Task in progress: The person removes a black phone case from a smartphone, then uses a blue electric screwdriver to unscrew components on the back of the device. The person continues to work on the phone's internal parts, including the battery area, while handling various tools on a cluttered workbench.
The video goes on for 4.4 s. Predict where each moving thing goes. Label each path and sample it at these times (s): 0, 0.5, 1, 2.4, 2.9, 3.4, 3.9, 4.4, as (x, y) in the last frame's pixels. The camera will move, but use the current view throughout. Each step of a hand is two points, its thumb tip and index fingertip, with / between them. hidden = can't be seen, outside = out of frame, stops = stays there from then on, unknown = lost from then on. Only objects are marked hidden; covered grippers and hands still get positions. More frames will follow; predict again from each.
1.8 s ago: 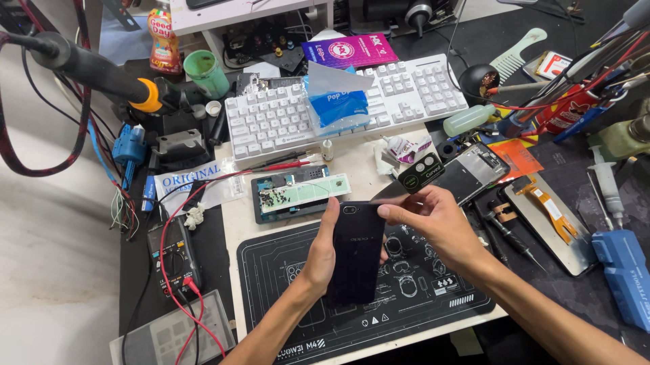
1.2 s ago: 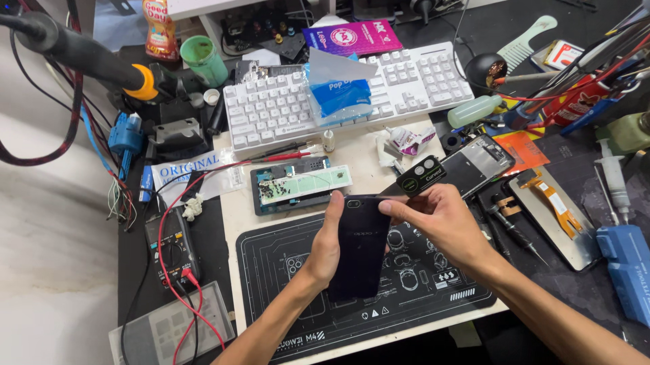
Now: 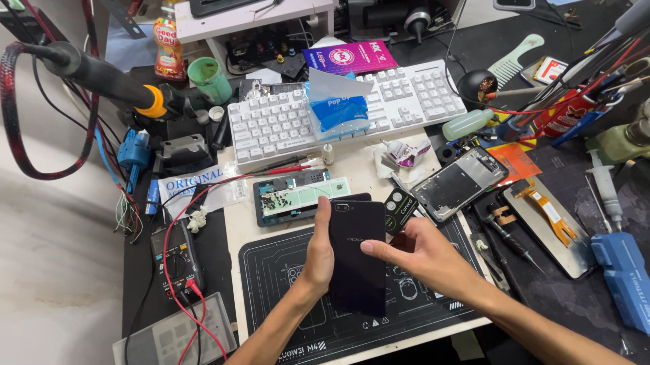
black phone back cover with grey inside: (359, 258) (359, 258) (361, 261) (363, 260) (362, 260) (370, 263) (397, 218) (399, 216)
smartphone body with white and yellow battery: (352, 251) (352, 250) (350, 251) (350, 250) (348, 251) (331, 246) (339, 276) (344, 275)
thin pry card with black Curved label: (397, 213) (401, 216) (401, 218) (399, 215) (397, 215) (407, 209) (445, 171) (447, 168)
left hand: (320, 204)/(362, 205) (321, 199)/(371, 206) (321, 201)/(369, 205) (321, 202)/(368, 204) (320, 202)/(367, 205) (297, 190)/(352, 194) (364, 241)/(367, 222) (369, 253)/(368, 229)
right hand: (368, 251)/(383, 263) (371, 247)/(380, 252) (370, 250)/(382, 267) (377, 250)/(398, 265) (376, 251)/(406, 266) (381, 245)/(381, 254) (414, 203)/(421, 220) (418, 201)/(420, 211)

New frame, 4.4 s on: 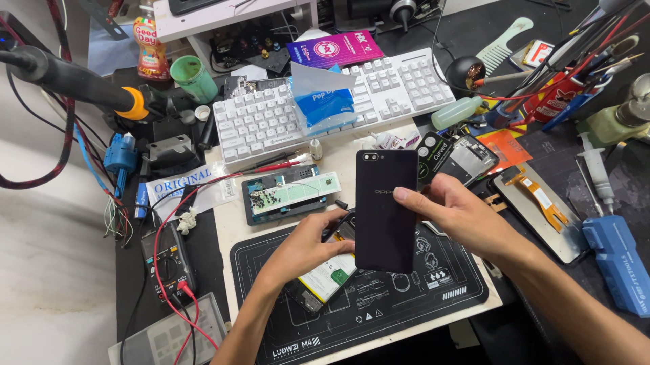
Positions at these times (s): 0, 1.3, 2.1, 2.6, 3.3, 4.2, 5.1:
black phone back cover with grey inside: (386, 211) (393, 195) (327, 192) (313, 210) (348, 242) (352, 188) (333, 214)
smartphone body with white and yellow battery: (329, 272) (352, 251) (343, 255) stops
thin pry card with black Curved label: (432, 160) (441, 148) (426, 150) (396, 207) (405, 205) (422, 203) (422, 203)
left hand: (358, 248)/(357, 225) (381, 285)/(360, 206) (313, 196)/(310, 165) (266, 180)/(348, 176) (348, 246)/(388, 219) (327, 217)/(353, 201) (361, 221)/(363, 181)
right hand: (403, 194)/(407, 205) (409, 177)/(412, 181) (416, 173)/(411, 178) (400, 219)/(413, 206) (409, 209)/(412, 203) (412, 179)/(409, 187) (395, 226)/(407, 218)

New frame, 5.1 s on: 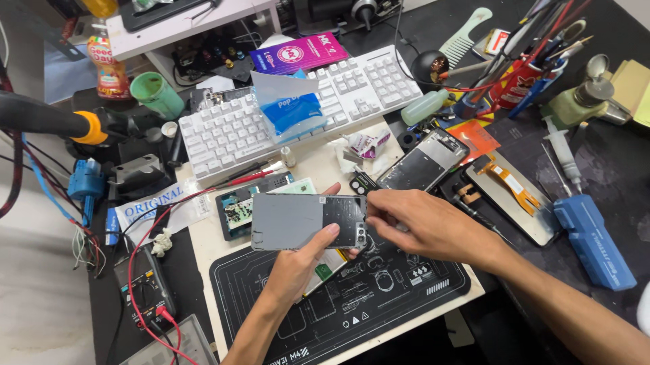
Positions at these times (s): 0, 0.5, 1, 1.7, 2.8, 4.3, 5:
black phone back cover with grey inside: (309, 222) (294, 214) (332, 207) (435, 198) (286, 198) (271, 198) (270, 197)
blue electric screwdriver: (591, 239) (591, 239) (591, 239) (596, 235) (450, 247) (407, 256) (405, 254)
left hand: (337, 226)/(337, 186) (323, 215)/(320, 176) (362, 214)/(363, 175) (466, 214)/(469, 178) (305, 199)/(316, 163) (308, 217)/(316, 188) (311, 213)/(318, 186)
right hand: (371, 228)/(383, 219) (401, 239)/(412, 233) (430, 245)/(431, 229) (554, 210)/(592, 182) (427, 237)/(414, 218) (393, 271)/(394, 229) (392, 271)/(393, 226)

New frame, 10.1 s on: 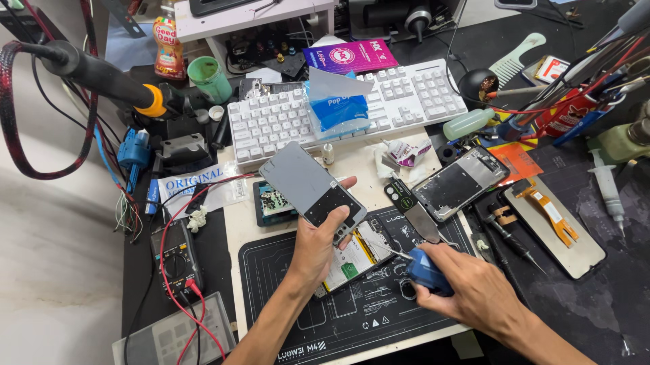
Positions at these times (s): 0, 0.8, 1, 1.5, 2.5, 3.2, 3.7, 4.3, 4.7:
black phone back cover with grey inside: (312, 191) (314, 189) (314, 189) (313, 188) (309, 187) (394, 228) (412, 244) (411, 246) (433, 247)
blue electric screwdriver: (431, 273) (435, 264) (437, 261) (439, 260) (441, 258) (462, 275) (472, 265) (469, 270) (479, 266)
left hand: (348, 207)/(354, 183) (351, 209)/(356, 184) (352, 208)/(357, 185) (350, 208)/(355, 185) (350, 206)/(354, 179) (403, 272)/(402, 239) (392, 241)/(374, 188) (379, 225)/(381, 224) (385, 237)/(382, 233)
right hand: (418, 287)/(422, 245) (421, 280)/(425, 239) (423, 277)/(429, 234) (424, 276)/(431, 233) (426, 274)/(433, 232) (449, 270)/(420, 239) (448, 259)/(427, 236) (437, 273)/(429, 262) (458, 288)/(451, 260)

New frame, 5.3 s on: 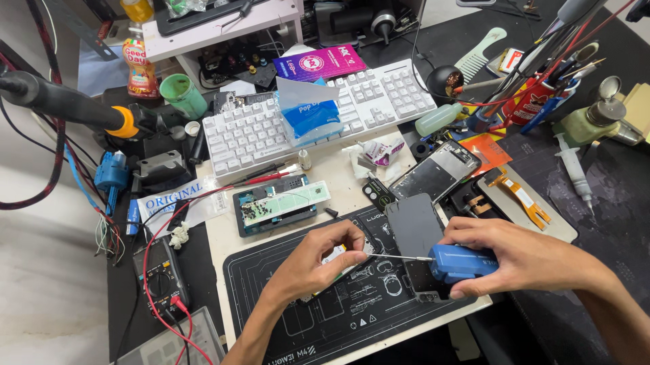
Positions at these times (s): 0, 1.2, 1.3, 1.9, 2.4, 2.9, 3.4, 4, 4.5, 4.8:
black phone back cover with grey inside: (419, 243) (433, 241) (434, 242) (432, 243) (442, 219) (423, 231) (425, 237) (466, 208) (514, 168) (520, 161)
blue electric screwdriver: (464, 264) (483, 270) (484, 271) (482, 268) (490, 245) (468, 254) (471, 261) (515, 232) (560, 197) (565, 192)
left hand: (363, 259)/(357, 255) (370, 282)/(364, 279) (372, 283)/(364, 280) (367, 285)/(361, 284) (365, 257)/(364, 235) (370, 254)/(364, 248) (368, 264)/(363, 257) (342, 250)/(340, 250) (390, 223)/(392, 218) (447, 213)/(451, 207)
right hand: (452, 299)/(443, 267) (480, 308)/(453, 260) (482, 308)/(454, 263) (481, 308)/(453, 262) (479, 282)/(462, 235) (455, 290)/(442, 248) (462, 296)/(446, 254) (513, 271)/(495, 231) (538, 228)/(535, 193) (540, 224)/(537, 187)

